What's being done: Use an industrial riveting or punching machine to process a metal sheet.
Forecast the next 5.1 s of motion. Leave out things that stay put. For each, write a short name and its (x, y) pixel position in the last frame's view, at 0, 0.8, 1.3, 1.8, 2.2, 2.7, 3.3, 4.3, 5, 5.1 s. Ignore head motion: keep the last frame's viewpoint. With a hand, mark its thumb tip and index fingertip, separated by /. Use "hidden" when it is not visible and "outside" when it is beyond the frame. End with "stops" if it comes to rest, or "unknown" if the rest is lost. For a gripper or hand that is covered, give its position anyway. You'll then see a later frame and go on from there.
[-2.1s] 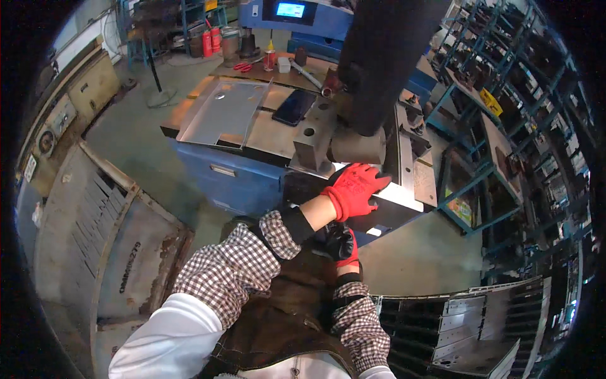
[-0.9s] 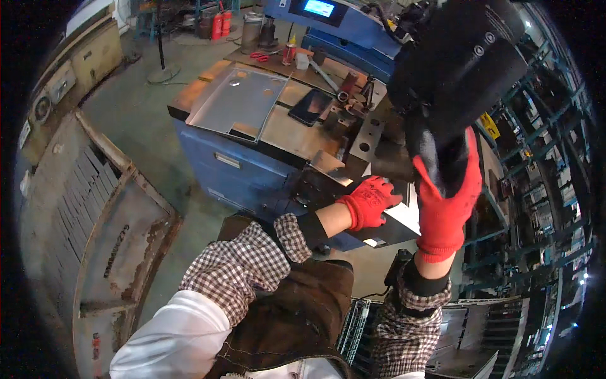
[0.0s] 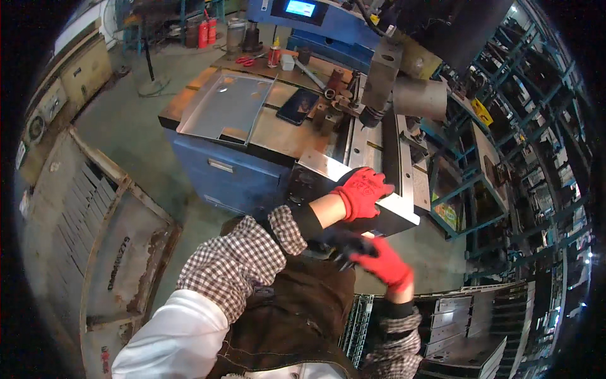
bent metal sheet with punched holes: (352, 201) (357, 214) (334, 192) (341, 185) (347, 191) (348, 193) (345, 194) (345, 198) stops
swing-arm machine head with black handle: (421, 43) (421, 43) (421, 43) (421, 43) (421, 43) hidden hidden hidden (379, 108) (378, 108)
left hand: (373, 211)/(386, 189) (295, 219)/(299, 189) (302, 213)/(310, 208) (384, 223)/(399, 183) (374, 207)/(384, 178) (375, 207)/(384, 178) (376, 207)/(384, 178) (373, 210)/(379, 181) (377, 209)/(382, 184) (379, 208)/(384, 183)
right hand: (371, 239)/(377, 219) (389, 262)/(413, 235) (371, 200)/(375, 165) (376, 212)/(384, 178) unknown

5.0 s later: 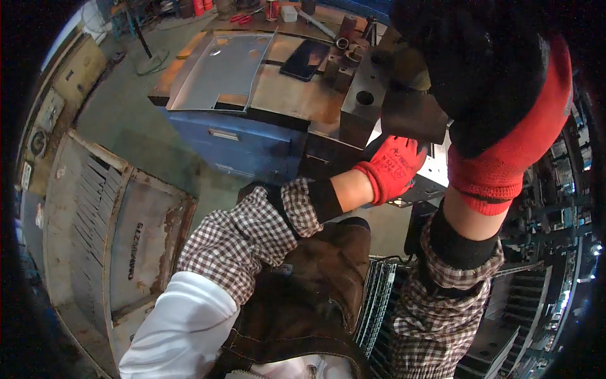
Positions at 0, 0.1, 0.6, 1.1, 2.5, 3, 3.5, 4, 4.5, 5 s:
swing-arm machine head with black handle: (421, 62) (420, 62) (419, 66) (416, 69) (420, 70) (405, 64) stops
right hand: (502, 59)/(516, 21) (505, 61)/(519, 23) (507, 65)/(517, 26) (515, 77)/(522, 37) (537, 102)/(536, 57) (419, 117)/(422, 103) (410, 122)/(409, 102) stops

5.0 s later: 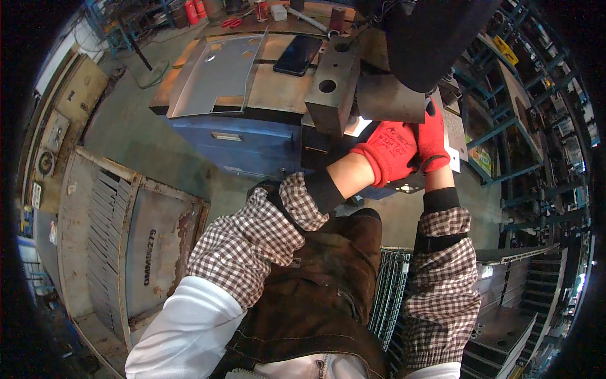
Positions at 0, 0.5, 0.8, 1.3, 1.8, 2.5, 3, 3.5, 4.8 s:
swing-arm machine head with black handle: (395, 47) (395, 47) (395, 47) (409, 40) (407, 37) (399, 23) (498, 38) (514, 50) (506, 88)
left hand: (414, 161)/(415, 137) (413, 159)/(412, 137) (404, 159)/(404, 133) (413, 166)/(412, 138) (413, 167)/(414, 138) (405, 164)/(409, 134) (406, 161)/(411, 126) (403, 162)/(408, 128) (406, 165)/(413, 130)
right hand: (408, 105)/(405, 89) (413, 101)/(412, 90) (461, 92)/(463, 65) (493, 72)/(515, 11) outside unknown

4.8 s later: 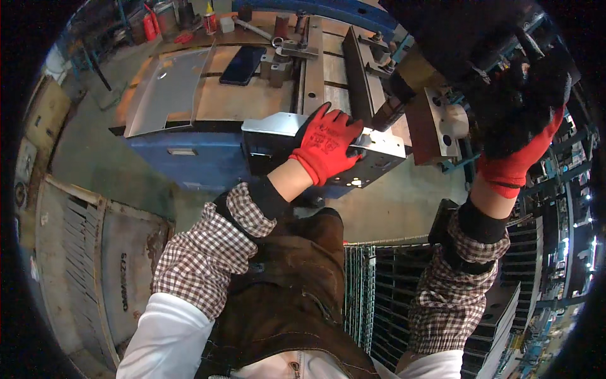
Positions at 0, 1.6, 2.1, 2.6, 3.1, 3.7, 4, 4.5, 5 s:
swing-arm machine head with black handle: (443, 64) (447, 77) (448, 70) stops
left hand: (355, 157)/(358, 122) (354, 153)/(358, 122) (356, 154)/(361, 121) (361, 156)/(363, 122) (367, 155)/(372, 121) (365, 156)/(369, 120) (365, 156)/(364, 123) (361, 157)/(365, 118) (365, 157)/(368, 119)
right hand: (504, 69)/(527, 52) (503, 76)/(519, 56) (515, 74)/(524, 51) (536, 91)/(539, 63) (398, 141)/(401, 131) (394, 135)/(392, 129) (390, 139)/(391, 133) (387, 138)/(387, 134) (392, 137)/(390, 133)

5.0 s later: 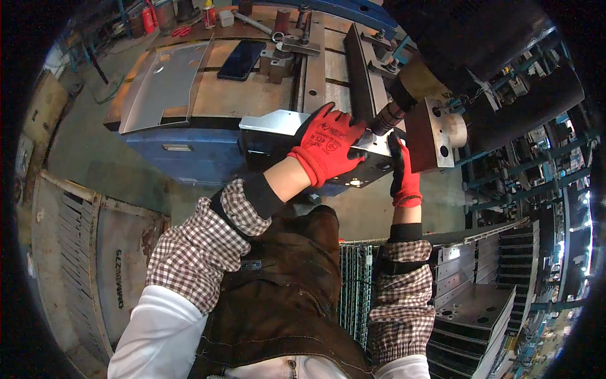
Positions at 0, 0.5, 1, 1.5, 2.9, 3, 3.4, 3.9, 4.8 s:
bent metal sheet with punched holes: (319, 150) (316, 150) (315, 149) (315, 149) (319, 152) (309, 150) (324, 155) (323, 168) (335, 93)
swing-arm machine head with black handle: (446, 69) (446, 69) (446, 69) (436, 65) (481, 33) (473, 25) stops
left hand: (357, 158)/(361, 121) (354, 156)/(358, 120) (353, 156)/(355, 122) (353, 157)/(355, 124) (356, 160)/(359, 125) (347, 158)/(348, 124) (341, 159)/(348, 113) (240, 162)/(251, 151) (357, 142)/(365, 91)
right hand: (388, 139)/(386, 135) (388, 139)/(386, 133) (529, 145)/(518, 118) (518, 105)/(537, 81) (561, 89)/(565, 76) (509, 113)/(522, 96) (374, 186)/(373, 180) (407, 175)/(401, 171) (442, 91)/(439, 78)

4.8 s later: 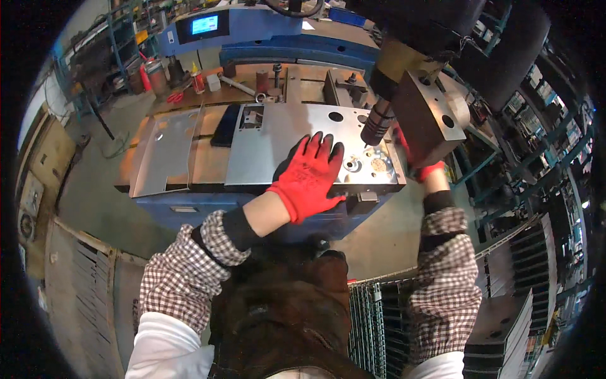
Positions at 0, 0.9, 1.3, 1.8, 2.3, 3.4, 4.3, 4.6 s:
swing-arm machine head with black handle: (426, 52) (431, 57) (433, 55) (428, 75) (424, 75) (423, 82) (424, 77) (426, 77)
left hand: (338, 194)/(337, 145) (351, 192)/(350, 144) stops
right hand: (414, 124)/(410, 111) (517, 55)/(501, 31) (508, 46)/(491, 24) (503, 68)/(483, 42) (497, 67)/(479, 41) (489, 68)/(477, 44) (487, 71)/(481, 48) (452, 139)/(450, 126)

